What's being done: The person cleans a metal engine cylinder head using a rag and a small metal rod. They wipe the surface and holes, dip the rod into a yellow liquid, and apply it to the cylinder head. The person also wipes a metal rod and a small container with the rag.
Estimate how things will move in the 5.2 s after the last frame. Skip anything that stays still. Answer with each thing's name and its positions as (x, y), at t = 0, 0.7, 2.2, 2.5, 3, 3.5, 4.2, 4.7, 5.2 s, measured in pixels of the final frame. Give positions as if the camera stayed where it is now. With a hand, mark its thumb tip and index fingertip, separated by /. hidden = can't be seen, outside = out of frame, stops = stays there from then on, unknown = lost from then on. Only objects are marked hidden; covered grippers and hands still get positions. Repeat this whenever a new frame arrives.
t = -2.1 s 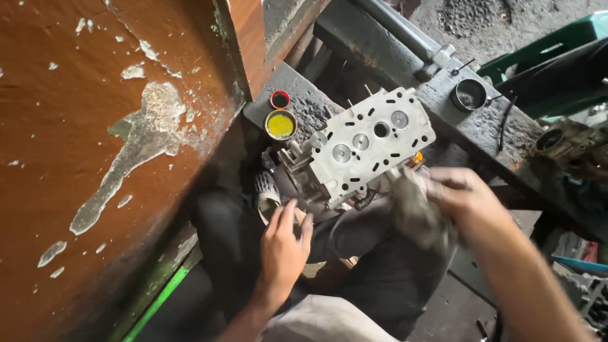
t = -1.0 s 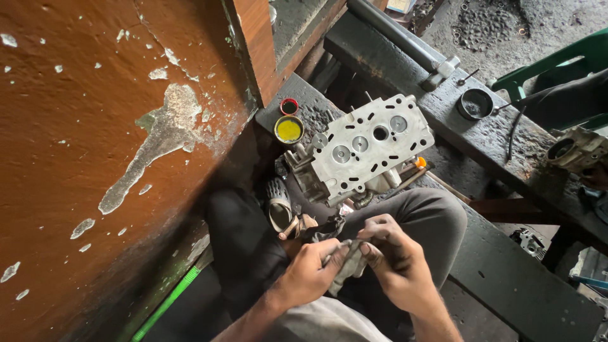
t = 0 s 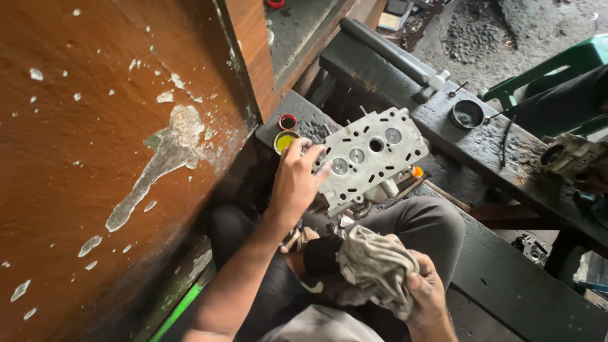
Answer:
dirty grey rag: (376, 269) (347, 221) (326, 289) (330, 292) (338, 280) (346, 286) (351, 298) (355, 280) (351, 298)
steel engine valve (small rod with disc head): (317, 154) (318, 209) (298, 235) (311, 237) (308, 235) (316, 237) (330, 241) (332, 245) (317, 238)
left hand: (329, 163)/(322, 147) (354, 224)/(318, 195) (322, 250)/(315, 244) (319, 250)/(327, 247) (317, 245)/(319, 243) (315, 260)/(328, 258) (335, 246)/(338, 247) (338, 245)/(340, 241) (361, 261)/(334, 249)
right hand: (414, 278)/(389, 259) (356, 259)/(355, 238) (334, 270)/(319, 270) (341, 273)/(324, 274) (348, 267)/(335, 266) (358, 270)/(342, 257) (361, 287)/(366, 268) (369, 284)/(377, 265) (360, 284)/(369, 261)

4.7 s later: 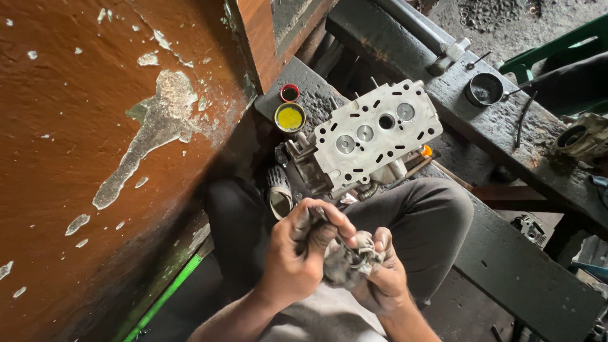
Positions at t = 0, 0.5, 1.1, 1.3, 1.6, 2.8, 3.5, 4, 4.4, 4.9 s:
dirty grey rag: (351, 260) (348, 275) (359, 248) (404, 214) (394, 199) stops
steel engine valve (small rod with disc head): (331, 228) (316, 219) (298, 208) (252, 187) (230, 199) stops
left hand: (338, 229)/(340, 226) (362, 248)/(334, 234) (284, 199)/(288, 190) (241, 183)/(242, 171) (231, 196)/(225, 193) (231, 191)/(229, 188) stops
right hand: (367, 269)/(377, 250) (358, 268)/(369, 244) (385, 248)/(394, 228) (453, 216)/(466, 211) (457, 184)/(463, 177) (483, 96)/(485, 87) (459, 103)/(461, 95) (454, 101)/(461, 95) (451, 98)/(457, 88) (447, 92)/(462, 78)

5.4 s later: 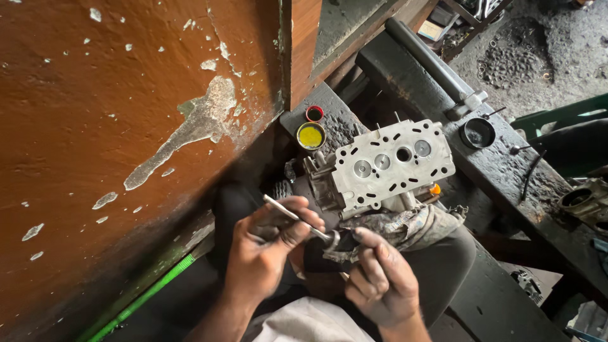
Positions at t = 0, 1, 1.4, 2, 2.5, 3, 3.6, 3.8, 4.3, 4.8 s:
steel engine valve (small rod with disc head): (300, 219) (330, 261) (329, 261) (329, 262) (332, 261) (328, 259) (328, 260) (328, 260) (327, 265) (310, 240)
left hand: (302, 226)/(303, 207) (328, 262)/(331, 254) (344, 268)/(329, 255) (331, 266)/(331, 259) (341, 269)/(330, 253) (331, 262)/(329, 257) (328, 264)/(329, 258) (330, 263)/(330, 256) (332, 273)/(327, 262) (316, 246)/(312, 233)
right hand: (385, 249)/(361, 231) (351, 286)/(356, 268) (352, 290)/(359, 277) (350, 287)/(357, 270) (351, 287)/(360, 273) (350, 285)/(358, 270) (352, 281)/(358, 260) (352, 281)/(351, 264) (352, 277)/(351, 256) (397, 248)/(396, 228)

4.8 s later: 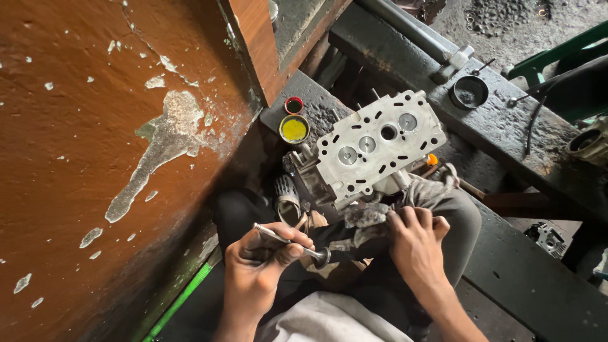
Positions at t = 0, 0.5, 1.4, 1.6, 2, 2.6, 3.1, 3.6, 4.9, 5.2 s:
dirty grey rag: (394, 211) (389, 212) (383, 227) stops
steel engine valve (small rod with disc head): (292, 242) (301, 240) (328, 250) (355, 262) (475, 147) (406, 131) (398, 131) (399, 131) (385, 134) (385, 134)
left hand: (299, 247)/(292, 235) (307, 242)/(305, 235) (335, 256)/(329, 246) (351, 266)/(361, 261) (330, 239)/(321, 232) (295, 221)/(288, 213) (293, 221)/(287, 211) (295, 222)/(288, 211) (373, 258)/(367, 220) (367, 255)/(353, 217)
right hand: (396, 230)/(392, 210) (381, 243)/(393, 215) (366, 260)/(369, 221) (376, 255)/(392, 201) (453, 150)/(525, 137) (409, 136)/(430, 112) (397, 133)/(425, 103) (399, 135)/(421, 96) (452, 198)/(457, 184) (439, 167)/(446, 161)

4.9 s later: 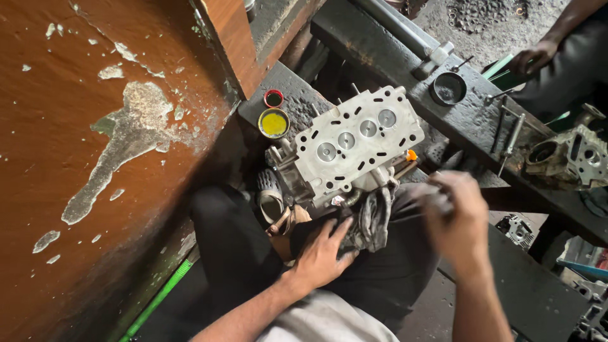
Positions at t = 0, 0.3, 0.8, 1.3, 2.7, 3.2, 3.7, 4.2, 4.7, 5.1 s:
long valve lapping stick: (404, 171) (405, 173) (404, 170) hidden (390, 120) (388, 113) (402, 78) (382, 101) (396, 92) (392, 113)
left hand: (352, 255)/(348, 217) (346, 253)/(333, 214) (327, 246)/(307, 215) (326, 244)/(309, 213) (322, 246)/(315, 231) (327, 190)/(322, 173) (406, 53)/(404, 30) (380, 1)/outside (393, 99)/(394, 76) (285, 171)/(295, 168)
right hand: (429, 196)/(434, 183) (420, 164)/(427, 158) (423, 162)/(423, 158) (573, 172)/(589, 153) (367, 135)/(368, 127) (361, 131)/(369, 120) (420, 27)/(386, 31) (401, 95)/(376, 76) (455, 33)/(467, 22) (396, 116)/(413, 100)

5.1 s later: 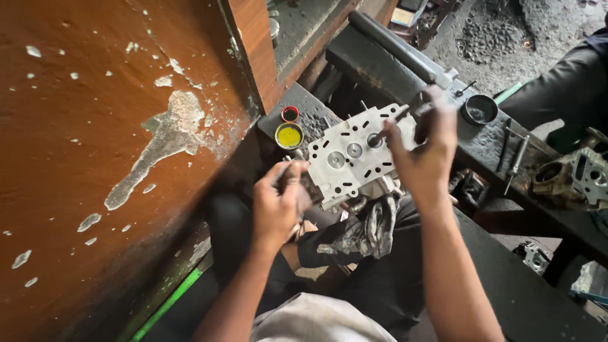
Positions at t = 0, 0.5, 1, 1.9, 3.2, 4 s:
steel engine valve (small rod with disc head): (374, 141) (363, 196) (316, 226) (212, 189) (220, 194) (223, 191)
long valve lapping stick: (399, 117) (502, 154) (458, 245) (459, 196) hidden (472, 225)
left hand: (300, 168)/(310, 168) (339, 227)/(336, 200) (320, 217)/(322, 216) (220, 184)/(219, 180) (232, 188)/(230, 185) (227, 188)/(224, 183)
right hand: (403, 118)/(417, 104) (511, 156)/(489, 169) (403, 214)/(400, 216) (451, 182)/(461, 186) (447, 219)/(463, 221) (465, 266)/(483, 253)

